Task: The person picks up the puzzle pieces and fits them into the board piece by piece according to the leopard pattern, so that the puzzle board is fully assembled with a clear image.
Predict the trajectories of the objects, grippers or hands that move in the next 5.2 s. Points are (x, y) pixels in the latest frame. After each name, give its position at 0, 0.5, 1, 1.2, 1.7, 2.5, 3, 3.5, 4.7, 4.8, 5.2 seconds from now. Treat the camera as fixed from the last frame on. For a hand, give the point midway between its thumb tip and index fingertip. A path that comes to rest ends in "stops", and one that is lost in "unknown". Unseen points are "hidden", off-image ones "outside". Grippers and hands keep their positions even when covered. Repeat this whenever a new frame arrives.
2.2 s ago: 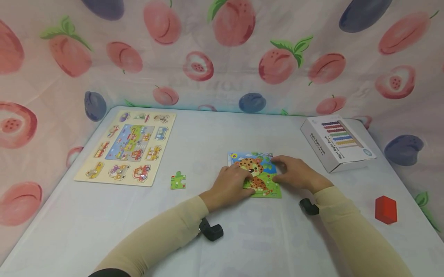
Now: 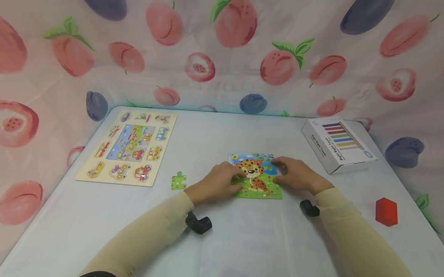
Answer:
green jigsaw puzzle piece: (179, 182) (179, 182) (179, 182) (180, 181) (180, 181) (182, 181) (195, 183) (206, 184) (226, 183) (228, 184) (232, 184)
left hand: (245, 183) (217, 176) (190, 175) (185, 176) (184, 179) (187, 180) (200, 181) (211, 183) (232, 184) (234, 184) (237, 185)

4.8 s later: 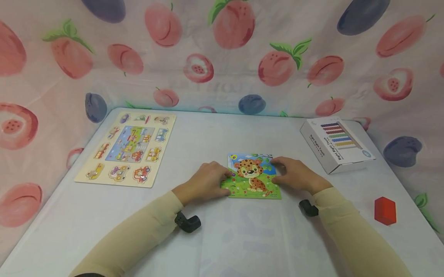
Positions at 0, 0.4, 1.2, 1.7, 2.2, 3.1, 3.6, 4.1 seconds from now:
green jigsaw puzzle piece: (228, 184) (231, 185) (237, 185) stops
left hand: (233, 185) (237, 185) (242, 185) stops

